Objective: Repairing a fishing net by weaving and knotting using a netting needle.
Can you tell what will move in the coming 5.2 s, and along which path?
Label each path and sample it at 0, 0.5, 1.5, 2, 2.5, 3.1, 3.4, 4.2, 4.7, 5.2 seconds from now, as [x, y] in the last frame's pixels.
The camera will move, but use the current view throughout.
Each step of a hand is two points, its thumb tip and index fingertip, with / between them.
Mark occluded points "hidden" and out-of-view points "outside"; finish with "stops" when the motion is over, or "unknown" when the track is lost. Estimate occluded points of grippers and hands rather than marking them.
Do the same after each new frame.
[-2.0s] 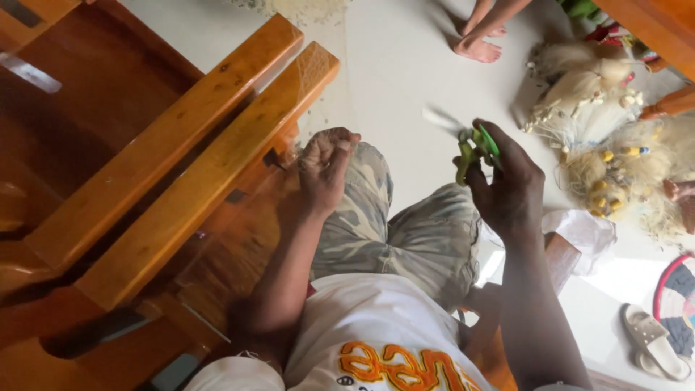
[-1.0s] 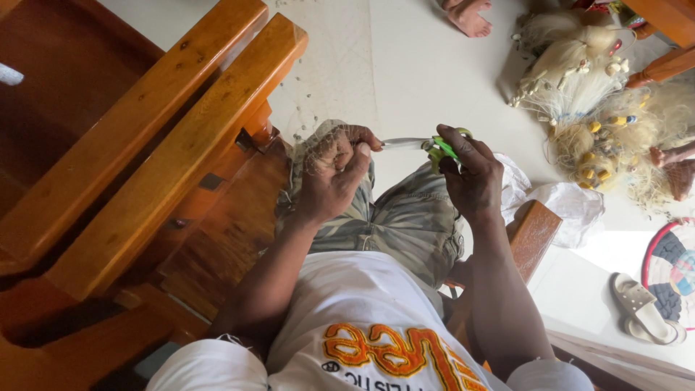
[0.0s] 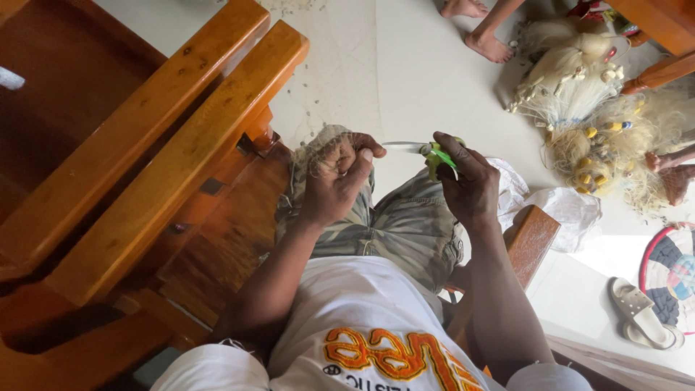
green-handled scissors: [428, 150] [238, 99] [171, 133] stops
green netting needle: [444, 159] [253, 88] [513, 5] [678, 157] [635, 158] [657, 170] [657, 169] [634, 158] [626, 152] [608, 149]
translucent fishing net with sinkers: [337, 111] [293, 152] [473, 30] [557, 64] [576, 58] [591, 73] [590, 72] [565, 69] [508, 95] [489, 67]
left hand: [369, 148]/[342, 176] [319, 134]/[320, 132] [483, 182]/[488, 160] [509, 223]/[520, 196] [407, 144]/[411, 152] [419, 111]/[418, 114] [405, 120]/[406, 135] [447, 100]/[479, 68] [415, 127]/[460, 82] [462, 68]/[469, 54]
right hand: [441, 163]/[440, 136] [284, 124]/[268, 84] [419, 59]/[492, 3] [617, 144]/[615, 148] [609, 131]/[596, 139] [638, 143]/[622, 153] [645, 141]/[625, 149] [605, 135]/[593, 142] [597, 131]/[584, 140] [571, 129]/[561, 136]

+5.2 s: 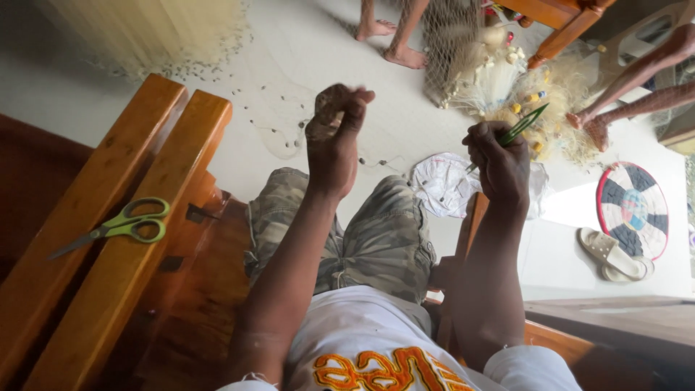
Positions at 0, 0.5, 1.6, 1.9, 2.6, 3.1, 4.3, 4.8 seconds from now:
green-handled scissors: [115, 227] [115, 227] [99, 220] [59, 219] [375, 139] [383, 142] [390, 138] [363, 150]
green netting needle: [513, 133] [353, 109] [102, 240] [107, 253] [406, 158] [416, 162] [422, 162] [399, 178]
translucent fishing net with sinkers: [391, 92] [267, 102] [229, 101] [225, 100] [258, 130] [282, 131] [272, 139] [247, 153]
left hand: [364, 103]/[367, 90] [298, 122]/[303, 110] [269, 132]/[264, 131] [266, 130]/[262, 133] [307, 156]/[297, 158] [330, 160]/[321, 160] [310, 165]/[306, 158] [304, 172]/[294, 176]
right hand: [479, 124]/[474, 131] [324, 132]/[321, 108] [131, 248]/[130, 236] [137, 260]/[99, 206] [375, 152]/[379, 123] [379, 155]/[386, 124] [382, 152]/[393, 121] [369, 156]/[366, 132]

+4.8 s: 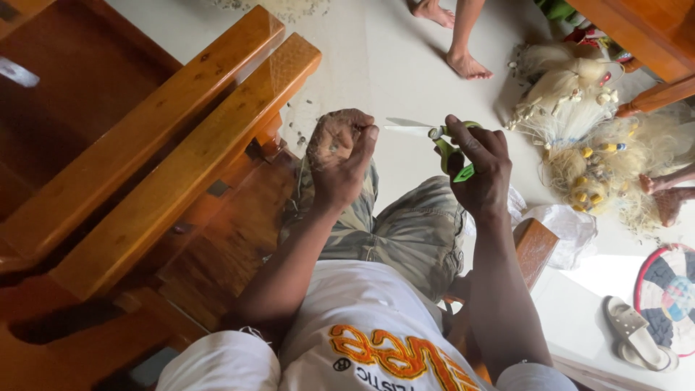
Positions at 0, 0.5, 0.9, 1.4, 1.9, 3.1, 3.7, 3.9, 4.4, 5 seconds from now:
green-handled scissors: [438, 135] [430, 129] [437, 130] [441, 128] [437, 104] [188, 145] stops
green netting needle: [465, 173] [460, 169] [470, 168] [477, 165] [480, 130] [303, 76] [546, 82] [565, 78] [549, 85] [609, 125]
translucent fishing net with sinkers: [331, 100] [324, 102] [328, 103] [327, 105] [322, 97] [317, 51] [401, 89] [402, 84] [413, 87] [372, 79]
left hand: [378, 136]/[366, 136] [373, 147]/[355, 160] [372, 141]/[356, 152] [375, 143]/[360, 152] [364, 116]/[348, 128] [336, 97]/[342, 105] [452, 159]/[423, 143] [440, 143]/[416, 137] [456, 130]/[439, 137] [413, 127]/[389, 129]
right hand: [440, 142]/[450, 116] [444, 136]/[442, 113] [450, 136]/[450, 111] [457, 130]/[453, 110] [438, 134]/[443, 92] [294, 107]/[281, 90] [581, 68]/[536, 54] [616, 59]/[571, 44] [612, 52]/[568, 37] outside

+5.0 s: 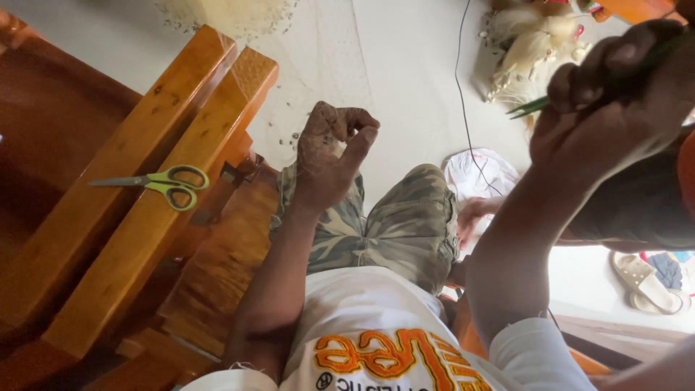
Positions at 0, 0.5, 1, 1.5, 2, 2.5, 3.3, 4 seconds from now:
green netting needle: [565, 96] [583, 110] [446, 112] [415, 134] [447, 118] [456, 121] [451, 141] [447, 168]
translucent fishing net with sinkers: [317, 89] [309, 90] [318, 92] [320, 94] [319, 95] [315, 92] [303, 103] [303, 118]
left hand: [369, 131]/[345, 137] [362, 130]/[338, 136] [371, 134]/[350, 143] [376, 131]/[349, 151] [375, 130]/[345, 150] [357, 132]/[340, 146] [334, 162]/[312, 127] [355, 157]/[333, 167]
right hand: [682, 41]/[653, 32] [677, 74]/[664, 82] [403, 150]/[414, 104] [399, 128]/[392, 122] [414, 117]/[411, 113] [416, 116]/[414, 114] [402, 129]/[402, 124] [396, 140]/[406, 141]

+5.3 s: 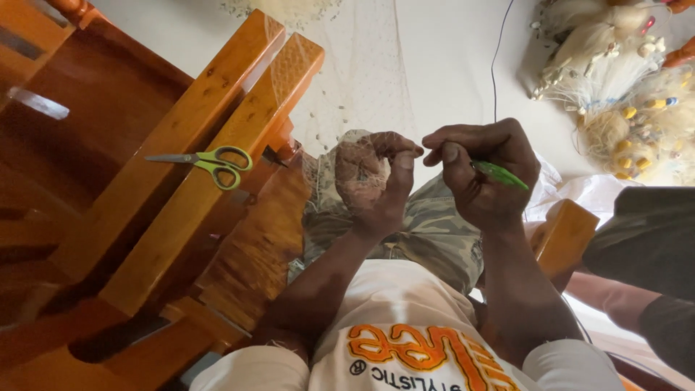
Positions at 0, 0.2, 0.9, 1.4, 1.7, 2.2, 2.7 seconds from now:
green netting needle: [500, 174] [500, 172] [478, 151] [470, 150] [465, 146] [456, 153] [455, 155]
left hand: [411, 155]/[401, 155] [410, 155]/[390, 161] [407, 158]/[395, 165] [406, 151]/[388, 164] [402, 148]/[386, 161] [401, 164]/[385, 176] [410, 170]/[399, 167]
right hand: [445, 144]/[454, 144] [446, 145]/[455, 144] [436, 160]/[445, 115] [422, 140]/[420, 137] [421, 137]/[419, 136] [419, 139]/[414, 139] [419, 140]/[414, 141]

